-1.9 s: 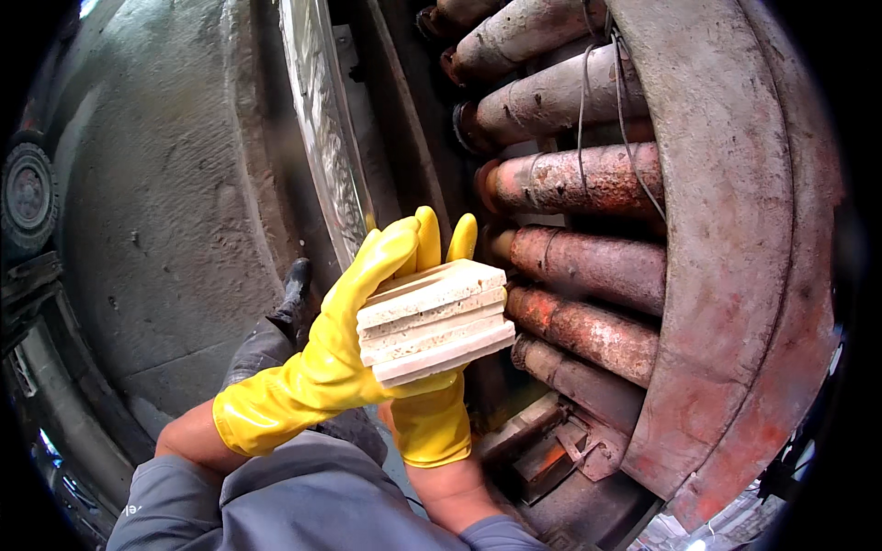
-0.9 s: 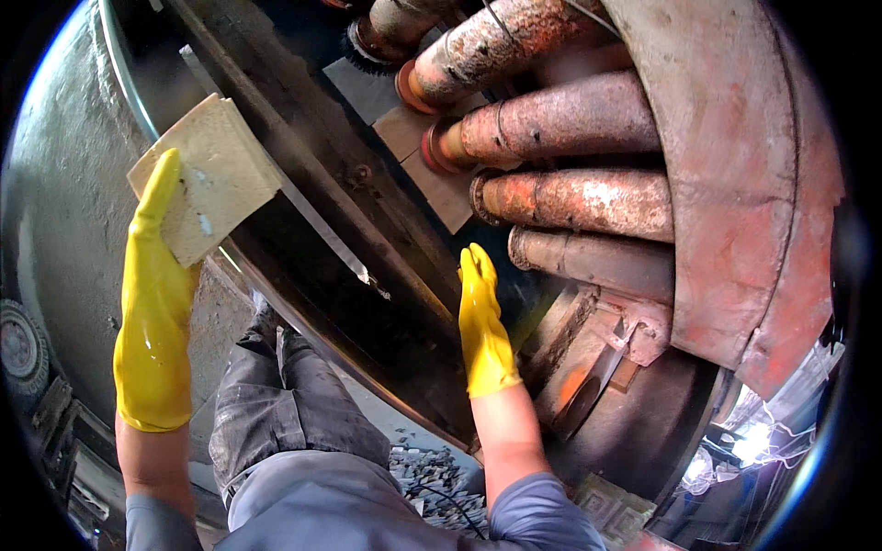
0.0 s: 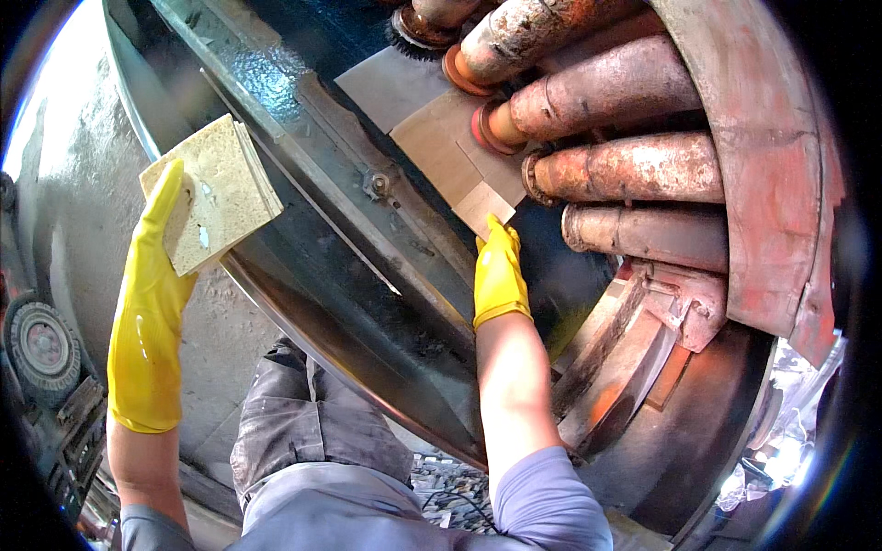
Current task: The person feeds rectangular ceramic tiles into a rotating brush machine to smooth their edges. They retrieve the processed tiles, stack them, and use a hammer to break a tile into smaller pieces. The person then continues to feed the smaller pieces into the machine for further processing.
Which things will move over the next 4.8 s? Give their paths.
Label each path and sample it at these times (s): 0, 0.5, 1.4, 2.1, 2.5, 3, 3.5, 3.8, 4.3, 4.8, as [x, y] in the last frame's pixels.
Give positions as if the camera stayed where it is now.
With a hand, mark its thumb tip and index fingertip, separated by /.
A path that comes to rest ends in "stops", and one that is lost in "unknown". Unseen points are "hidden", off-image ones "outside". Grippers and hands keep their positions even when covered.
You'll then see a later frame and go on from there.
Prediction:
stack of beige tiles: [214, 193] [192, 231] [196, 273] [222, 208] [242, 184] [305, 113] [353, 79] [370, 68] [385, 58] [305, 119]
beige square tile: [482, 209] [280, 275] [190, 277] [217, 206] [236, 173] [296, 31] outside outside outside [316, 103]
left hand: [165, 175]/[189, 175] [148, 215]/[178, 212] [146, 259]/[172, 249] [166, 182]/[190, 182] [194, 150]/[219, 158] [273, 73]/[288, 97] [333, 36]/[335, 71] [354, 25]/[349, 59] [371, 12]/[359, 50] [268, 74]/[271, 103]
right hand: [485, 211]/[489, 217] [379, 242]/[371, 227] [479, 218]/[505, 220] [511, 225]/[522, 225] [489, 271]/[492, 263] [499, 280]/[489, 283] [510, 266]/[499, 276] [515, 259]/[503, 269] [517, 253]/[510, 257] [501, 232]/[519, 221]

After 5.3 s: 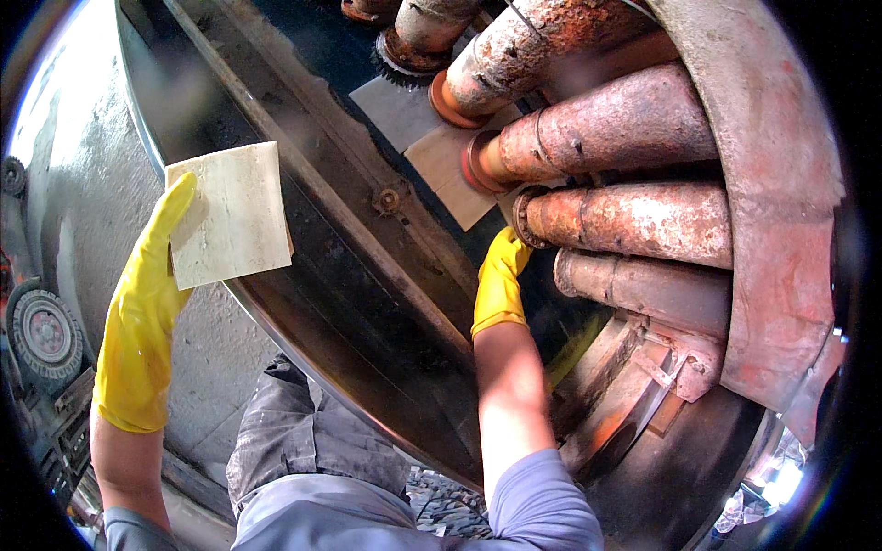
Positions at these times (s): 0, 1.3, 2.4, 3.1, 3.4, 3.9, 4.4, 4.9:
stack of beige tiles: [230, 215] [201, 300] [180, 272] [212, 198] [214, 158] [326, 133] [301, 175] [228, 174]
beige square tile: [510, 207] [198, 304] [157, 270] [208, 203] hidden hidden hidden hidden
beige square tile: hidden [425, 302] [524, 221] [293, 209] [221, 157] [292, 109] [240, 168] [104, 131]
left hand: [180, 186]/[204, 188] [146, 296]/[183, 276] [116, 271]/[147, 244] [175, 175]/[233, 163] [160, 129]/[259, 140] [250, 87]/[320, 107] [263, 246]/[279, 149] [176, 171]/[234, 136]
right hand: [514, 226]/[519, 231] [206, 329]/[226, 297] [537, 238]/[523, 231] [381, 247]/[370, 256] [342, 229]/[361, 224] [412, 101]/[394, 123] [282, 190]/[335, 135] [386, 167]/[382, 146]

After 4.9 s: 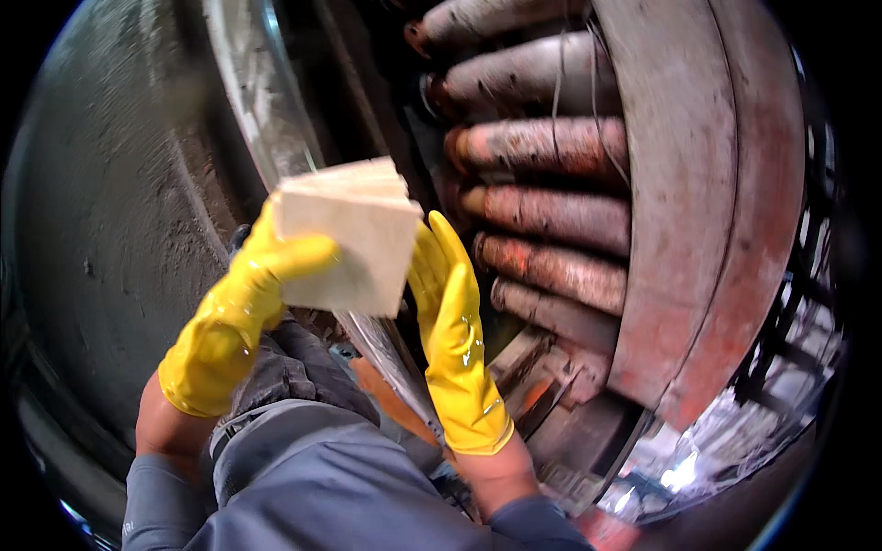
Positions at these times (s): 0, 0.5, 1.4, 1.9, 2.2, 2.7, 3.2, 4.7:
stack of beige tiles: [347, 237] [286, 172] [218, 208] [195, 235] [182, 243] [185, 244] [238, 208] [385, 133]
beige square tile: [345, 253] [363, 207] [252, 265] [207, 311] [179, 320] [172, 327] [237, 272] [447, 121]
left hand: [327, 241]/[327, 184] [244, 156]/[257, 143] [168, 198]/[192, 180] [148, 233]/[173, 207] [137, 243]/[161, 215] [139, 242]/[167, 213] [195, 199]/[220, 179] [372, 95]/[365, 102]
right hand: [461, 270]/[436, 224] [436, 330]/[431, 316] [398, 303]/[408, 298] [382, 312]/[392, 307] [373, 316]/[383, 312] [375, 316]/[385, 311] [402, 303]/[408, 299] [442, 277]/[442, 276]

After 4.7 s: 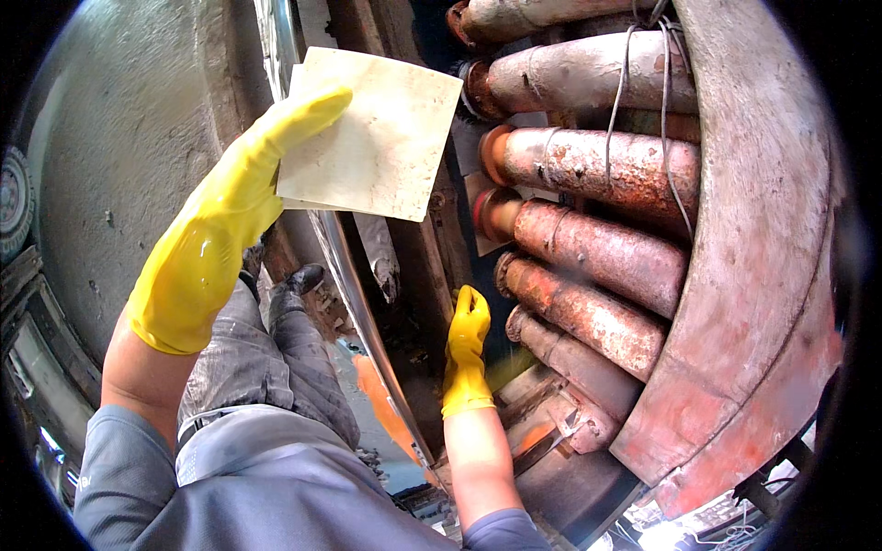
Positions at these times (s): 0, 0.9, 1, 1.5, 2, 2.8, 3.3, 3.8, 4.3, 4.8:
stack of beige tiles: [365, 135] [397, 129] [376, 136] [294, 171] [271, 188] [195, 247] [181, 256] [179, 251] [228, 231] [210, 280]
beige square tile: [368, 134] [400, 128] [379, 136] [297, 169] [272, 188] [195, 247] [182, 256] [179, 251] hidden hidden
beige square tile: [437, 243] [437, 243] [437, 243] [437, 243] [437, 243] [445, 260] [417, 293] [233, 288] [241, 244] [215, 301]
left hand: [332, 90]/[353, 95] [369, 87]/[372, 90] [329, 92]/[342, 97] [243, 134]/[279, 129] [219, 156]/[254, 147] [133, 232]/[173, 201] [125, 237]/[174, 210] [142, 246]/[197, 202] [172, 199]/[244, 178] [147, 306]/[239, 182]
right hand: [465, 290]/[467, 288] [473, 285]/[471, 284] [468, 288]/[467, 286] [448, 297]/[460, 292] [464, 255]/[483, 264] [466, 269]/[460, 267] [442, 311]/[441, 300] [266, 304]/[277, 268] [251, 262]/[295, 186] [197, 295]/[275, 155]

